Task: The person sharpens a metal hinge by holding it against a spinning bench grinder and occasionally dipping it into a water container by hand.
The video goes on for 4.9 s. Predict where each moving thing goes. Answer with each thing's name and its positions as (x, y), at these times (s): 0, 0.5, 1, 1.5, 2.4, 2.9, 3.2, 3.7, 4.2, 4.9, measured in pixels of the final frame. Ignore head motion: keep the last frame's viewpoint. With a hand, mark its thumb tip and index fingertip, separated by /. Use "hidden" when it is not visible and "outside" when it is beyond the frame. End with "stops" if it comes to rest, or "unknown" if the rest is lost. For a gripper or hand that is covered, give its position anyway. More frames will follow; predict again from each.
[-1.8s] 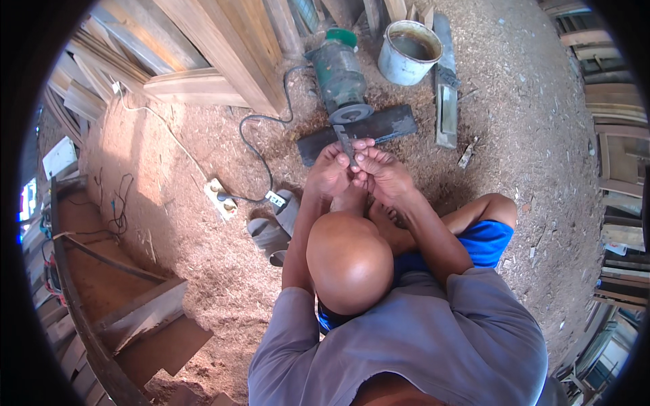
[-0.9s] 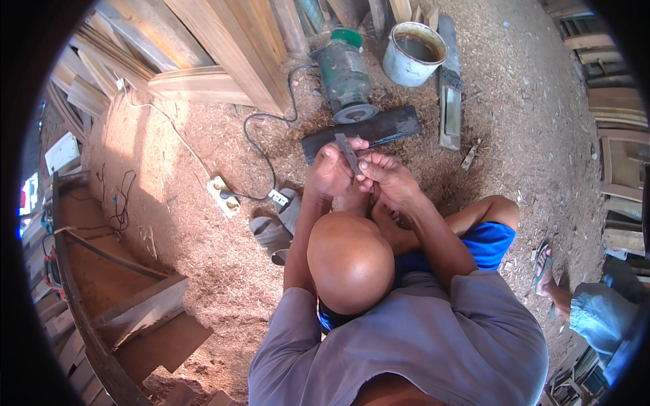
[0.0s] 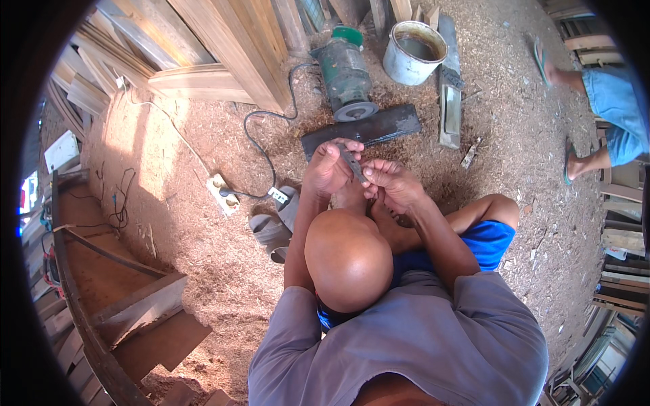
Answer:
flat slotted metal hinge plate: (352, 162) (354, 157) (355, 147) (354, 148) (357, 145) (360, 144) (361, 144) (363, 144) (362, 147) (349, 131)
left hand: (327, 147)/(351, 146) (331, 145)/(358, 139) (350, 156)/(369, 148) (347, 152)/(367, 153) (348, 138)/(351, 130) (353, 138)/(355, 139) (354, 138)/(356, 140) (354, 139)/(356, 140) (351, 154)/(348, 154) (338, 137)/(333, 138)
right hand: (367, 170)/(362, 170) (367, 169)/(362, 168) (365, 157)/(361, 156) (366, 158)/(362, 161) (372, 155)/(370, 149) (368, 155)/(369, 149) (368, 154)/(369, 150) (372, 151)/(371, 147) (378, 143)/(376, 144) (361, 131)/(363, 131)

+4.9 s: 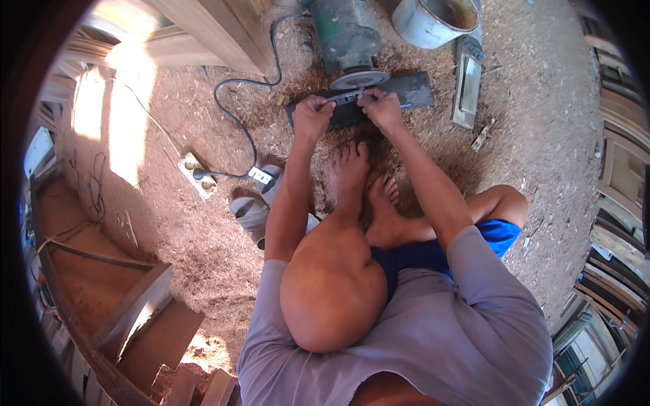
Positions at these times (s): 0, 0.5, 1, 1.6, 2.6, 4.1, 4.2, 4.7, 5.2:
left hand: (332, 104)/(325, 105) (330, 103)/(325, 103) (331, 100)/(327, 101) (330, 99)/(327, 100) (337, 96)/(334, 98) (341, 95)/(341, 94) stops

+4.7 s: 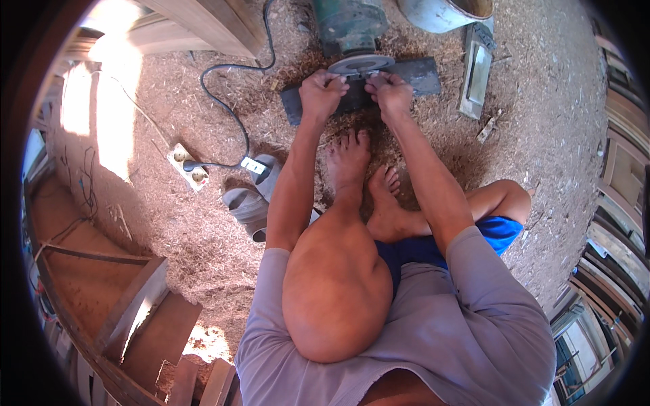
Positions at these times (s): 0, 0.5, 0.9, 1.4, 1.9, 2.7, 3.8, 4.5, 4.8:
flat slotted metal hinge plate: (357, 76) (355, 75) (349, 75) (344, 74) (346, 75) (515, 138) (549, 151) (536, 142) (534, 142)
left hand: (341, 77)/(340, 78) (338, 77)/(338, 78) (333, 78)/(333, 80) (327, 80)/(326, 81) (328, 80)/(328, 82) (496, 90)/(506, 74) (539, 129)/(538, 125) (528, 112)/(533, 106) (535, 122)/(546, 114)
right hand: (374, 75)/(374, 76) (372, 74)/(372, 76) (365, 74)/(366, 75) (359, 74)/(358, 76) (362, 76)/(360, 77) (519, 208)/(533, 182) (555, 188)/(559, 177) (547, 179)/(547, 166) (531, 169)/(533, 155)

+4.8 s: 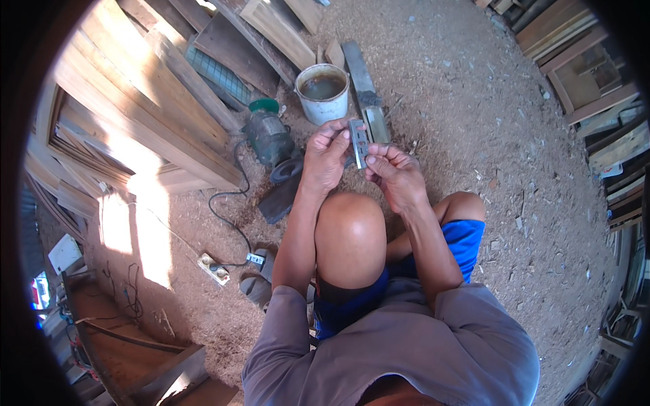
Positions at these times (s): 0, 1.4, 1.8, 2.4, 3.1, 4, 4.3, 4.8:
flat slotted metal hinge plate: (359, 143) (348, 145) (345, 151) (345, 157) (348, 163) (370, 133) (379, 135) (375, 141)
left hand: (347, 133)/(352, 122) (344, 156)/(366, 145) (334, 150)/(360, 149) (332, 148)/(352, 147) (325, 148)/(350, 147) (360, 146)/(355, 137) (380, 155)/(372, 144) (379, 157)/(370, 148)
right hand: (370, 158)/(369, 150) (361, 159)/(358, 152) (359, 162)/(355, 158) (360, 168)/(356, 164) (363, 172)/(358, 167) (386, 119)/(379, 117) (379, 126)/(372, 127) (374, 132)/(370, 136)

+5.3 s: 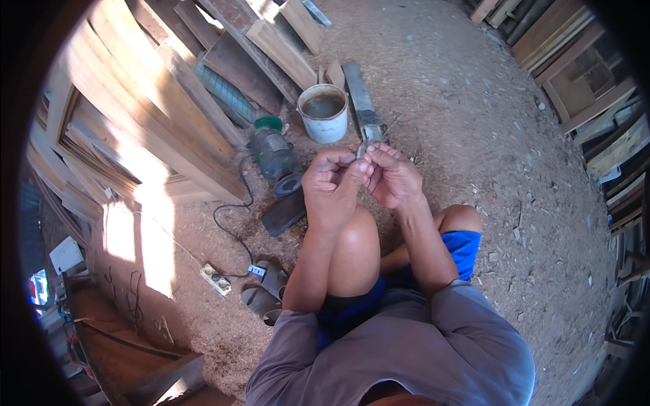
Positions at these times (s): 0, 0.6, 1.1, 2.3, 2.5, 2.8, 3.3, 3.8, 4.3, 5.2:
flat slotted metal hinge plate: (363, 150) (337, 157) (341, 159) (320, 160) (312, 183) (303, 209) (303, 203) (298, 200) stops
left hand: (362, 165)/(355, 158) (330, 151)/(336, 152) (333, 152)/(339, 153) (302, 166)/(302, 165) (298, 193)/(295, 192) (294, 217)/(291, 216) (295, 210)/(292, 211) (289, 207)/(288, 208) stops
right hand: (373, 147)/(370, 150) (347, 175)/(347, 165) (349, 172)/(349, 164) (343, 160)/(339, 157) (332, 178)/(329, 179) (317, 204)/(317, 205) (311, 199)/(314, 199) (306, 196)/(309, 197) stops

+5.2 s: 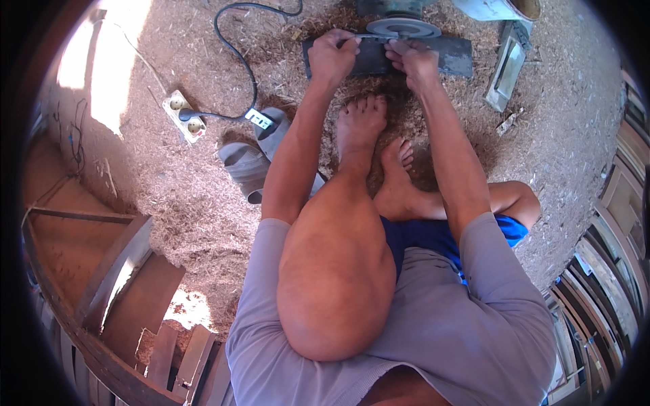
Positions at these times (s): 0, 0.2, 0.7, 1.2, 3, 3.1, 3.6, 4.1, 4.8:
flat slotted metal hinge plate: (374, 38) (371, 37) (377, 38) (377, 37) (392, 40) (392, 40) (390, 40) (388, 40) (373, 38)
left hand: (356, 42)/(354, 41) (353, 41)/(350, 41) (358, 41)/(354, 42) (357, 41)/(354, 40) (371, 41)/(369, 40) (371, 40)/(368, 39) (369, 40)/(366, 40) (369, 39)/(367, 40) (352, 42)/(351, 41)
right hand: (393, 41)/(392, 43) (388, 41)/(388, 43) (395, 41)/(394, 43) (393, 40)/(392, 42) (408, 46)/(407, 47) (407, 47)/(407, 47) (405, 46)/(405, 47) (404, 46)/(404, 46) (391, 42)/(388, 44)

